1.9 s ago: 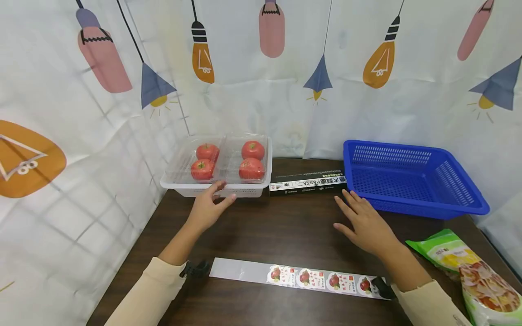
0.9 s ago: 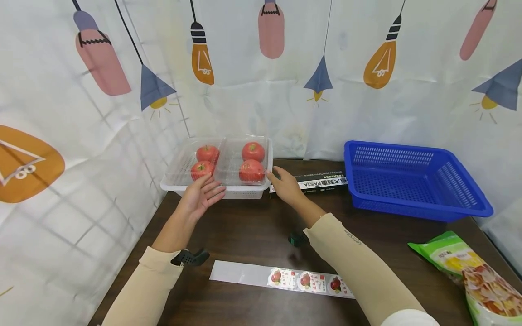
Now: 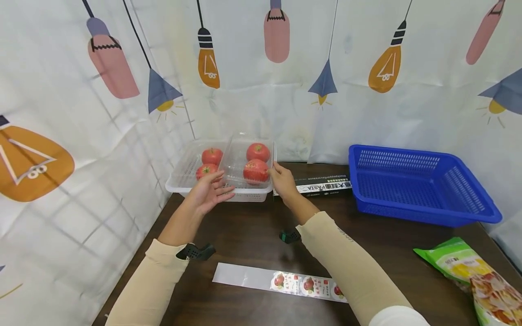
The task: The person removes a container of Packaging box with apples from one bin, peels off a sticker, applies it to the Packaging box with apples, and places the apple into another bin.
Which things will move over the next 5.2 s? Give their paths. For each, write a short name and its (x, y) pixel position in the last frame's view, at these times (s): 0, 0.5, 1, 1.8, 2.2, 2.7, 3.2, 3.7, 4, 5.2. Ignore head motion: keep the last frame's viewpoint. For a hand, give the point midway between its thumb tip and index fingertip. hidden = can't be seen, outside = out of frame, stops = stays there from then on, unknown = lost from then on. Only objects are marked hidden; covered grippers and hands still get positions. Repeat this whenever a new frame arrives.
clear plastic box of two apples: (250, 161) (252, 159) (255, 160) (267, 170) (279, 187) (293, 208) (304, 220) (311, 223) stops
left hand: (213, 172) (215, 170) (217, 171) (220, 182) (231, 188) (243, 203) (255, 205) (262, 207) (266, 205) (269, 202)
right hand: (263, 163) (267, 159) (270, 159) (296, 155) (323, 152) (331, 176) (341, 204) (347, 218) (348, 223) (345, 228)

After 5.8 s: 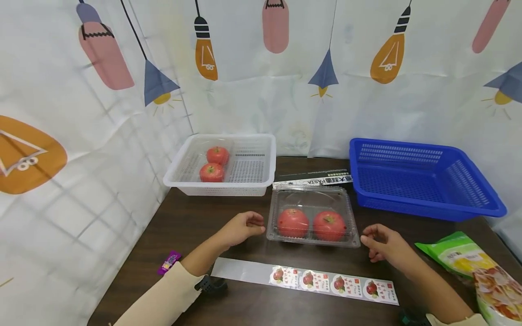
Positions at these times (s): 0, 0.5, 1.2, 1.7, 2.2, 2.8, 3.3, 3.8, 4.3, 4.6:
apple label sticker: (284, 276) (284, 276) (284, 276) (284, 276) (285, 277) (286, 278) (299, 275) (309, 264) (320, 228) (318, 215)
left hand: (257, 226) (263, 271) (262, 273) (270, 263) (275, 257) (272, 263) (268, 272) (264, 277) (260, 228) (265, 212)
right hand: (355, 237) (370, 280) (365, 286) (307, 269) (271, 279) (276, 283) (289, 273) (303, 251) (307, 216) (307, 205)

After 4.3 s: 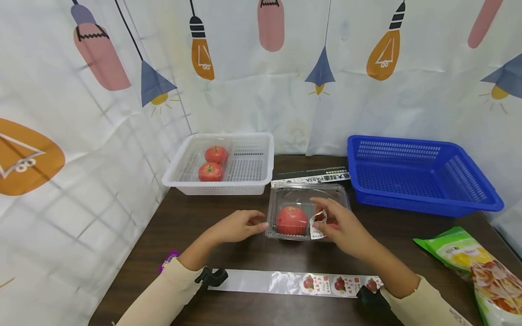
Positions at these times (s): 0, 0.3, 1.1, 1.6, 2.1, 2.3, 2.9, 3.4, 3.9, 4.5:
apple label sticker: (318, 225) (316, 213) (310, 213) stops
left hand: (258, 226) (264, 211) (269, 210) stops
right hand: (305, 214) (305, 203) (296, 210) (297, 210) (295, 212) (294, 211) (294, 200) (304, 199) (305, 208) (304, 212)

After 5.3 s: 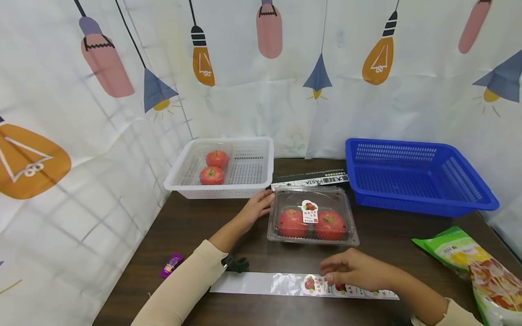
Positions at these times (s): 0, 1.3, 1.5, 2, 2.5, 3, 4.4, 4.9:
clear plastic box of two apples: (312, 216) (310, 223) (312, 222) (316, 221) (329, 209) (368, 182) (444, 168) (441, 170)
apple label sticker: (310, 212) (315, 213) (316, 212) (318, 212) (330, 198) (371, 169) (445, 155) (443, 159)
left hand: (265, 194) (268, 219) (271, 225) (277, 234) (285, 229) (323, 209) (355, 191) (356, 192)
right hand: (318, 273) (333, 226) (332, 223) (331, 220) (345, 202) (388, 175) (474, 155) unknown

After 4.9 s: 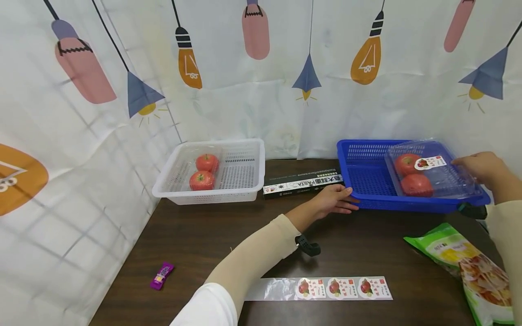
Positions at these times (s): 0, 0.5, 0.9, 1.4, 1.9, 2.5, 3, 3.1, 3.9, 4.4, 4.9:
clear plastic box of two apples: (196, 169) (196, 169) (196, 169) (196, 169) (196, 169) (196, 169) (202, 170) (203, 169) (204, 168) (204, 164) (210, 159)
left hand: (348, 193) (345, 195) (323, 188) (268, 161) (207, 161) (172, 157) (180, 155) (180, 156) (177, 157) (176, 152) (177, 144)

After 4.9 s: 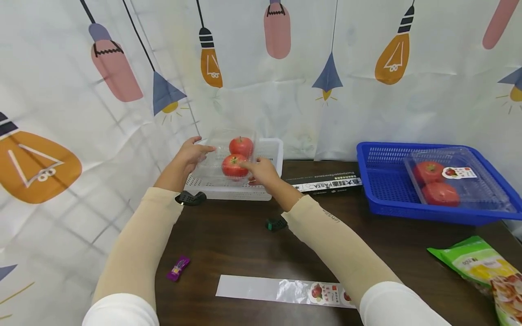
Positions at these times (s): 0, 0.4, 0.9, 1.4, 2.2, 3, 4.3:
clear plastic box of two apples: (228, 158) (238, 159) (248, 172) (258, 188) (282, 205) (308, 226) (319, 223)
left hand: (197, 142) (201, 137) (209, 140) (223, 157) (235, 178) (256, 216) (271, 224)
right hand: (238, 161) (251, 159) (266, 171) (282, 182) (314, 195) (346, 201) (350, 206)

